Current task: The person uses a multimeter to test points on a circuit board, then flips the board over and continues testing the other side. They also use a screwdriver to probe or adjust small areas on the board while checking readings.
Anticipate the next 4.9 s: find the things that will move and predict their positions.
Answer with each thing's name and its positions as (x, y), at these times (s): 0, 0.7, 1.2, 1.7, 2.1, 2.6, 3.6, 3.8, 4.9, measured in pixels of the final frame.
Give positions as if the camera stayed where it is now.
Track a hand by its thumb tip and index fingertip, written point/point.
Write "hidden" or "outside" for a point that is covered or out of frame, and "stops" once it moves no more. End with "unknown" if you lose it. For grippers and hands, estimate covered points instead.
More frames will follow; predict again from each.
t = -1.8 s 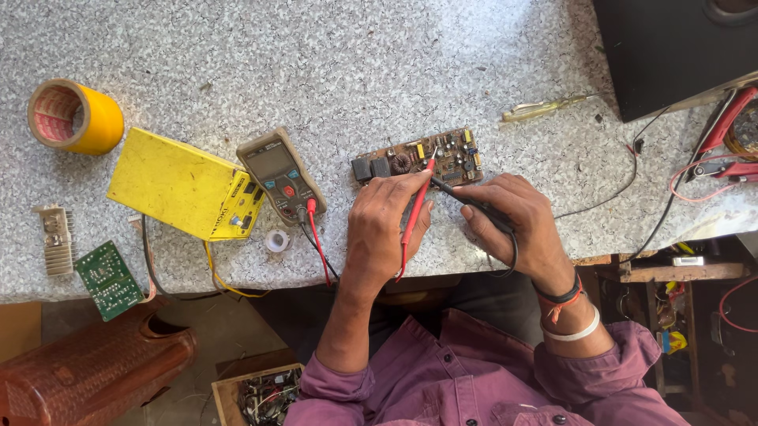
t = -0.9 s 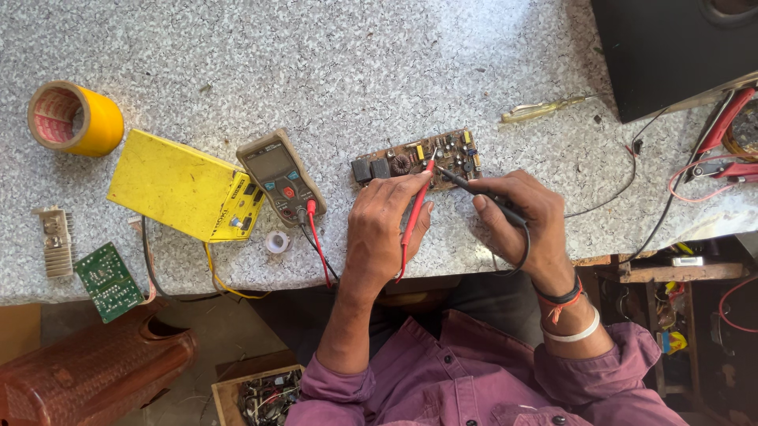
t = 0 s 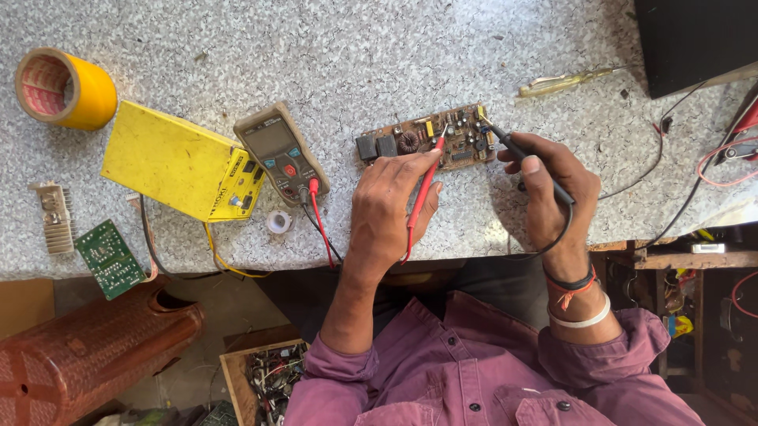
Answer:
red multimeter probe: (426, 181) (432, 161) (445, 163) (451, 161) (460, 159) (459, 158) (455, 159) (454, 163) (446, 166)
black multimeter probe: (527, 160) (520, 132) (519, 135) (517, 142) (527, 144) (526, 142) (520, 146) (520, 148) (517, 151)
left hand: (436, 187)/(431, 151) (445, 167)/(441, 126) (458, 164)/(455, 130) (460, 165)/(459, 135) (469, 164)/(467, 136) (468, 166)/(467, 137) (463, 165)/(463, 136) (463, 166)/(464, 138) (457, 169)/(456, 137)
right hand: (526, 155)/(515, 136) (515, 138)/(512, 109) (514, 135)/(509, 112) (512, 144)/(506, 121) (519, 148)/(515, 123) (517, 146)/(513, 123) (513, 150)/(510, 127) (510, 152)/(507, 128) (500, 158)/(504, 129)

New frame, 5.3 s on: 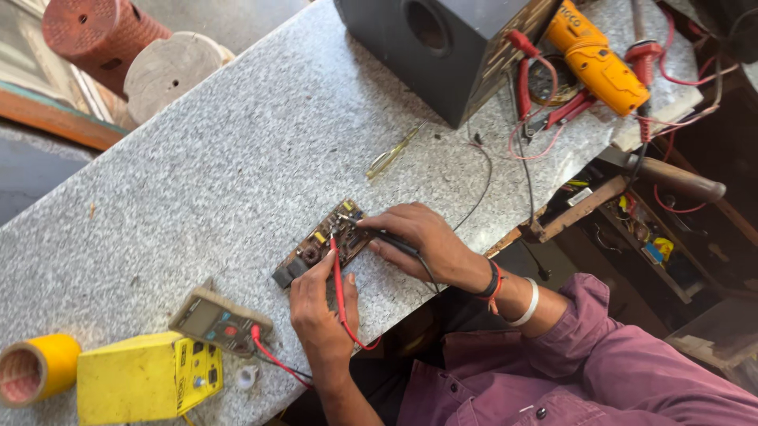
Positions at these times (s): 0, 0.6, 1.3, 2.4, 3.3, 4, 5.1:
red multimeter probe: (338, 278) (338, 279) (342, 272) (341, 274) (342, 279) (334, 279) (352, 310)
black multimeter probe: (384, 237) (383, 237) (385, 230) (387, 233) (410, 225) (392, 235) (405, 250)
left hand: (349, 274)/(331, 251) (351, 275)/(332, 253) (357, 272)/(333, 249) (355, 276)/(331, 251) (353, 281)/(330, 255) (342, 271)/(328, 254) (375, 299)/(357, 291)
right hand: (374, 249)/(360, 225) (375, 250)/(362, 227) (379, 245)/(368, 221) (381, 244)/(370, 222) (394, 229)/(389, 209) (380, 241)/(370, 226) (391, 263)/(384, 253)

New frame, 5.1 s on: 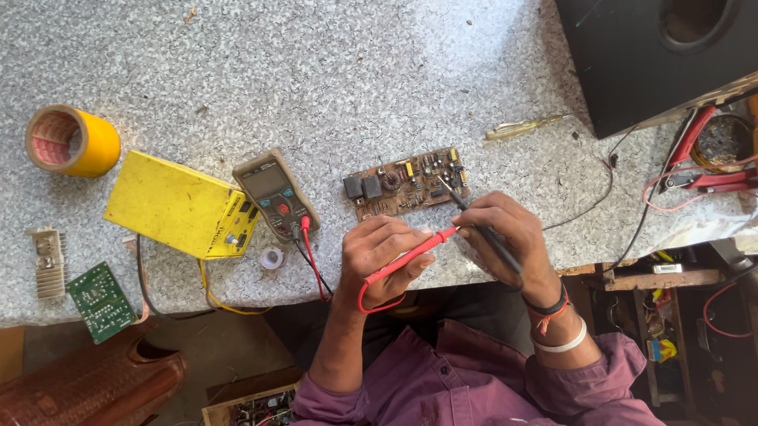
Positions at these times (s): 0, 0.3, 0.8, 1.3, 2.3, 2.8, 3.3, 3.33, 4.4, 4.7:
long brown and green circuit board: (407, 185) (407, 185) (407, 185) (406, 179) (412, 158) (415, 164) (451, 145) (452, 145) (418, 167) (420, 167)
red multimeter probe: (411, 254) (409, 256) (410, 258) (398, 232) (403, 237) (398, 233) (402, 240) stops
black multimeter probe: (483, 227) (480, 229) (476, 226) (484, 199) (483, 221) (465, 211) (505, 199) (505, 199) (485, 191) (493, 183)
left hand: (438, 256)/(425, 240) (435, 252)/(429, 241) (440, 247)/(438, 222) (421, 217)/(417, 190) (423, 222)/(423, 196) (418, 217)/(413, 191) (421, 222)/(417, 195) stops
right hand: (461, 232)/(462, 219) (457, 234)/(460, 224) (454, 231)/(452, 213) (459, 207)/(464, 178) (455, 217)/(460, 196) (444, 226)/(449, 201) (481, 203)/(495, 189) (482, 205)/(498, 188) (450, 217)/(471, 171) (448, 210)/(481, 161)

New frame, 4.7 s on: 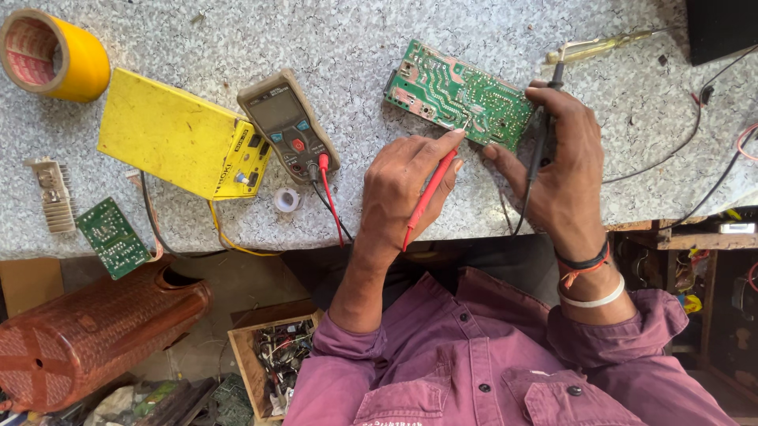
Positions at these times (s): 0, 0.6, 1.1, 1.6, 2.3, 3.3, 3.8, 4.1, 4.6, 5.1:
black multimeter probe: (546, 118) (592, 138) (565, 174) (552, 180) (543, 171) (539, 169) (569, 175) (577, 165) (561, 186) (556, 171)
right hand: (486, 150)/(535, 91) (610, 127)/(586, 104) (537, 147)/(534, 133) (520, 157)/(515, 143) (515, 154)/(511, 134) (514, 156)/(528, 149) (537, 156)/(549, 152) (556, 144)/(554, 114) (524, 172)/(514, 148) (527, 153)/(537, 141)

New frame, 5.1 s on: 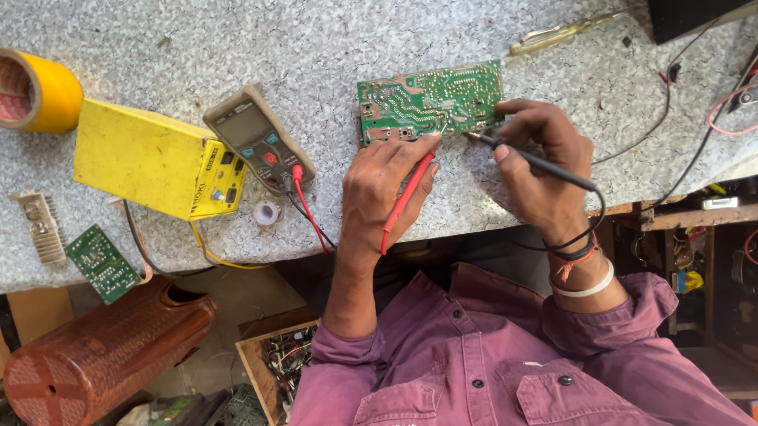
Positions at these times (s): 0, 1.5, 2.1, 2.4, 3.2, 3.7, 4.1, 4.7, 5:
long brown and green circuit board: (431, 103) (431, 103) (431, 103) (431, 103) (442, 95) stops
red multimeter probe: (412, 185) (408, 176) (382, 170) (377, 168) (380, 159) (387, 156) stops
black multimeter probe: (533, 161) (423, 167) (387, 173) (381, 172) (387, 161) (396, 159) (397, 158) (397, 160) (395, 164)
translucent yellowish screwdriver: (561, 33) (561, 33) (560, 63) (548, 80) (555, 130) (526, 147) (522, 152) (526, 143) (526, 144)
left hand: (437, 168)/(436, 134) (440, 172)/(422, 139) (416, 158)/(395, 110) (402, 151)/(389, 108) (410, 144)/(402, 108) (417, 147)/(411, 108) stops
right hand: (502, 145)/(512, 133) (499, 128)/(500, 116) (560, 86)/(561, 34) (555, 95)/(539, 82) (528, 125)/(545, 103) (503, 154)/(500, 128) (500, 159)/(490, 133) (500, 149)/(488, 124) (500, 151)/(486, 126)

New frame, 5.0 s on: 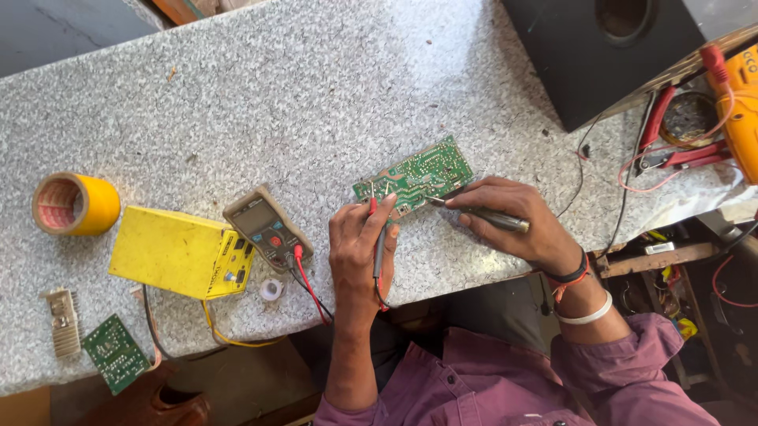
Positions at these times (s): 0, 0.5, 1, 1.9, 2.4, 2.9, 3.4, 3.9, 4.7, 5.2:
red multimeter probe: (374, 234) (377, 232) (375, 236) (394, 250) (393, 230) (394, 231) (395, 232) (397, 232) (392, 233) (388, 232)
black multimeter probe: (380, 240) (383, 236) (380, 238) (394, 249) (398, 233) (397, 237) (399, 234) (402, 233) (397, 234) (392, 234)
translucent yellowish screwdriver: (481, 215) (487, 207) (464, 217) (469, 214) (469, 212) (471, 216) (472, 229) (492, 208) (473, 204) (460, 216)
left hand: (397, 226)/(392, 197) (398, 223)/(394, 195) (394, 225)/(388, 196) (412, 224)/(402, 192) (413, 215)/(405, 184) (421, 220)/(409, 185) (420, 217)/(409, 185) (422, 219)/(412, 187) (416, 217)/(404, 186) (410, 218)/(399, 188)
right hand: (466, 223)/(451, 203) (465, 209)/(455, 189) (439, 224)/(426, 196) (438, 221)/(433, 178) (438, 216)/(436, 180) (440, 220)/(437, 189) (466, 238)/(433, 195) (476, 199)/(453, 183) (450, 201)/(453, 180) (439, 224)/(437, 195)

